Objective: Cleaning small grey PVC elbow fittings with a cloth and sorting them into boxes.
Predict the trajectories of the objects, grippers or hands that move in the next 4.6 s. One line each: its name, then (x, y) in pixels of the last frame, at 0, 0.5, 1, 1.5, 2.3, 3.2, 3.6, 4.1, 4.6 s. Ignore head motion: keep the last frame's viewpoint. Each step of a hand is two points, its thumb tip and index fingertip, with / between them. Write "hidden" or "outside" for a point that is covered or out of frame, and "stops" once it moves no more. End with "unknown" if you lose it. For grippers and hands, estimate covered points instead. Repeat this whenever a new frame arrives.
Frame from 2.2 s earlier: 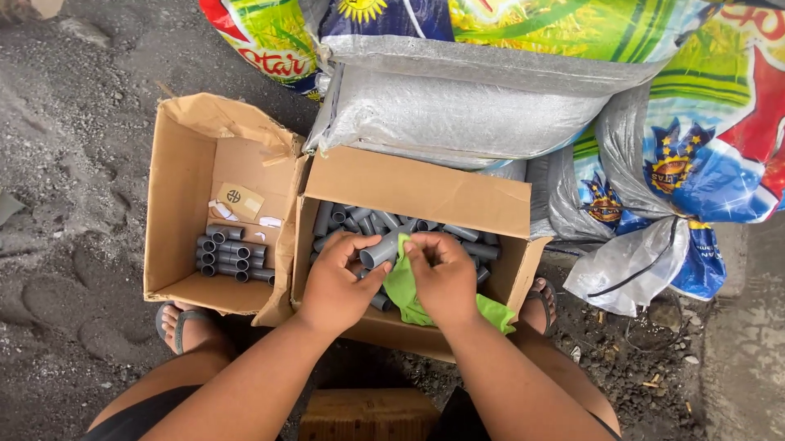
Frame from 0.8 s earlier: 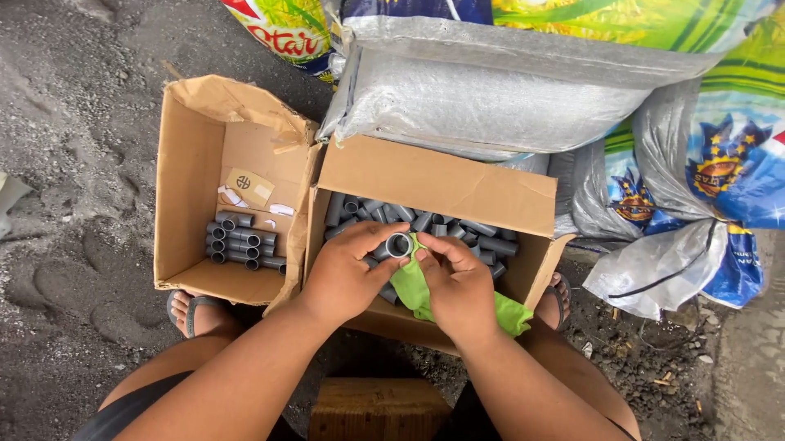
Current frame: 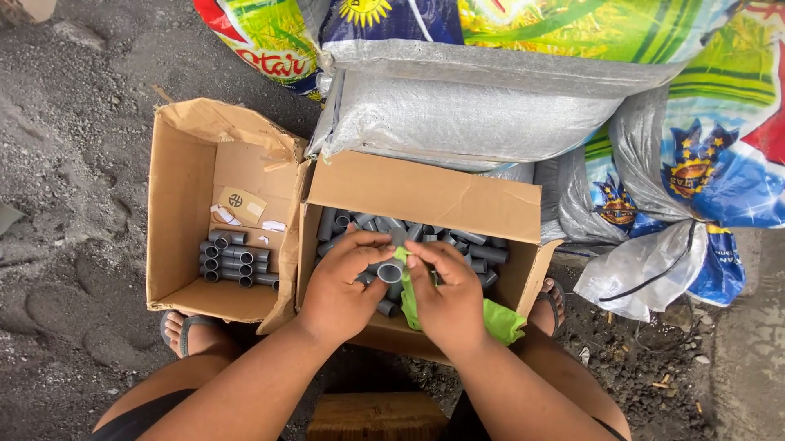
grey PVC pipe fitting: (390, 267) (394, 257) (385, 266) (378, 254) (390, 256) (366, 277) (372, 254) (395, 242) (391, 239)
green cloth: (460, 307) (442, 305) (440, 309) (436, 304) (440, 298) (456, 321) (462, 312) (442, 299) (456, 306)
left hand: (388, 269)/(395, 251) (389, 273)/(399, 256) (389, 272)/(390, 244) (393, 264)/(384, 226) (397, 264)/(380, 247) (376, 282)/(365, 258) (380, 261)/(369, 240) (392, 246)/(383, 228) (390, 255)/(367, 245)
right hand: (416, 257)/(406, 240) (417, 249)/(408, 239) (407, 253)/(399, 239) (414, 259)/(405, 236) (417, 245)/(414, 233) (388, 278)/(380, 265) (399, 258)/(392, 248) (431, 239)/(423, 224) (419, 253)/(412, 240)

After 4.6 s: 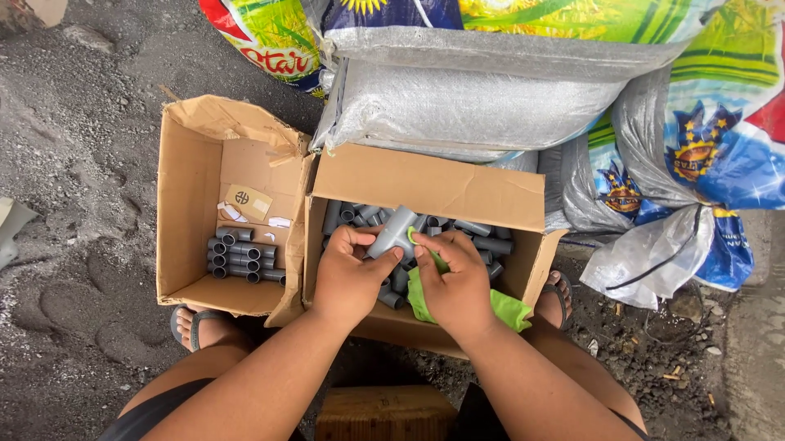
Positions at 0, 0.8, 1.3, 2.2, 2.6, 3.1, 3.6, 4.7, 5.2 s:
grey PVC pipe fitting: (395, 233) (388, 325) (360, 347) (384, 329) (396, 318) (393, 323) (388, 329) (392, 326) (387, 321)
green cloth: (460, 298) (476, 398) (466, 428) (493, 394) (495, 390) (492, 381) (491, 385) (493, 378) (495, 379)
left hand: (394, 248)/(372, 239) (400, 349)/(381, 311) (362, 378)/(346, 331) (396, 343)/(384, 310) (395, 339)/(386, 307) (394, 339)/(388, 307) (394, 340)/(390, 309) (394, 342)/(389, 313) (390, 334)/(387, 308)
right hand: (424, 246)/(416, 232) (416, 350)/(407, 329) (404, 381)/(401, 352) (409, 335)/(404, 321) (400, 336)/(396, 325) (424, 322)/(418, 303) (412, 333)/(405, 316) (421, 312)/(418, 303) (413, 319)/(408, 310)

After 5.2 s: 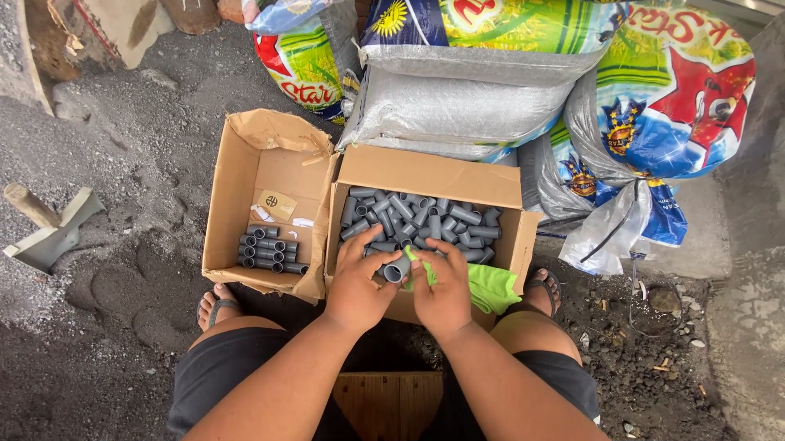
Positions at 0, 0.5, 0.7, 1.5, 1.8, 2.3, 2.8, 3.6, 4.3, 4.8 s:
grey PVC pipe fitting: (397, 267) (403, 269) (400, 267) (404, 269) (410, 286) (417, 268) (437, 263) (431, 271) (422, 275) (407, 275)
left hand: (400, 279)/(397, 255) (404, 277)/(404, 255) (403, 277)/(403, 251) (407, 281)/(406, 257) (415, 302)/(415, 276) (419, 280)/(417, 259) (419, 276)/(422, 254) (415, 274)/(422, 265) (408, 269)/(413, 261) (392, 266)/(398, 259)
right hand: (418, 263)/(414, 255) (423, 260)/(418, 253) (422, 259)/(418, 255) (428, 256)/(425, 252) (418, 262)/(414, 259) (415, 265)/(423, 254) (438, 260)/(440, 248) (430, 265)/(425, 253) (424, 264)/(412, 250) (412, 261)/(397, 247)

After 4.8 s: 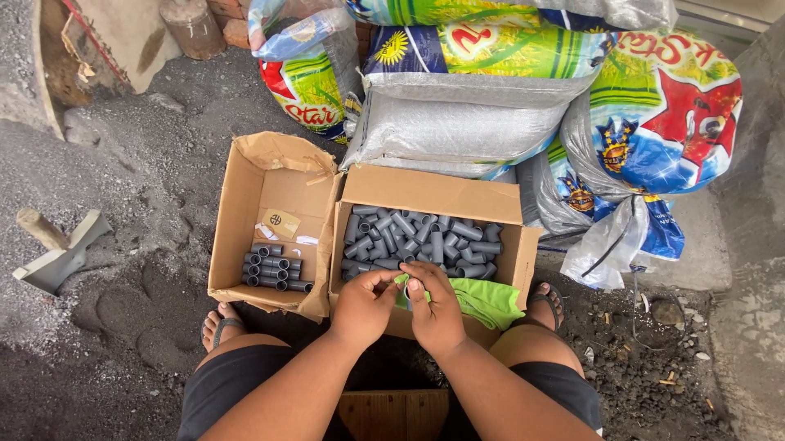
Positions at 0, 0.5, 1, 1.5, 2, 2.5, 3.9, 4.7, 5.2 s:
grey PVC pipe fitting: (413, 290) (414, 289) (433, 282) (426, 281) (405, 277) (402, 274) (437, 275) (416, 266) (426, 262)
left hand: (398, 282)/(404, 275) (402, 284)/(407, 278) (418, 286)/(421, 279) (412, 286)/(415, 277) (391, 284)/(395, 275) (388, 282)/(391, 273) (422, 270)/(426, 261) (403, 268)/(410, 258) (402, 257)/(409, 249)
right hand: (418, 276)/(403, 263) (417, 274)/(402, 265) (434, 267)/(420, 268) (432, 266)/(414, 266) (410, 263)/(394, 261) (409, 262)/(390, 257) (444, 264)/(428, 266) (420, 249)/(409, 251) (442, 247)/(418, 246)

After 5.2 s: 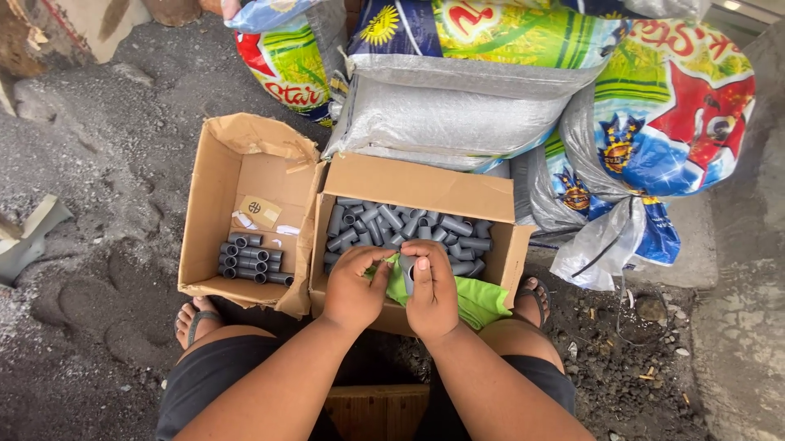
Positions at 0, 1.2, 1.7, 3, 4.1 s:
grey PVC pipe fitting: (411, 269) (410, 278) (420, 276) (417, 272) (429, 264)
left hand: (386, 260)/(394, 251) (393, 272)/(399, 261) (397, 271)/(403, 264) (398, 277)/(405, 271) (412, 271)/(420, 264)
right hand: (428, 254)/(403, 250) (421, 265)/(406, 259) (440, 263)/(418, 255) (423, 257)/(408, 260) (434, 243)/(420, 253)

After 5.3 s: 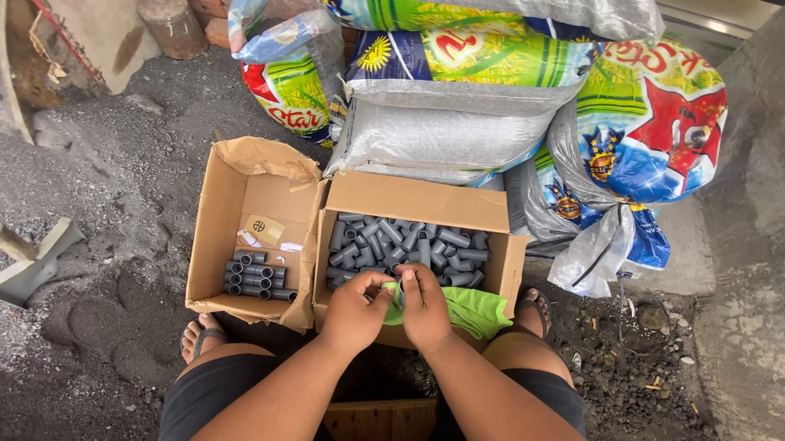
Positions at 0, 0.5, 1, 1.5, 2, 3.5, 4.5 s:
grey PVC pipe fitting: (405, 288) (408, 279) (426, 281) (425, 277) (407, 284) (420, 286) (386, 291)
left hand: (386, 289)/(392, 283) (393, 288)/(398, 281) (400, 277)/(403, 274) (408, 284)/(410, 280) (387, 281)/(390, 279) (402, 281)/(404, 278) (393, 288)/(381, 280)
right hand: (413, 269)/(397, 270) (412, 264)/(400, 269) (445, 267)/(422, 262) (424, 261)/(414, 273) (423, 264)/(401, 263) (434, 270)/(417, 263) (400, 266)/(385, 270)

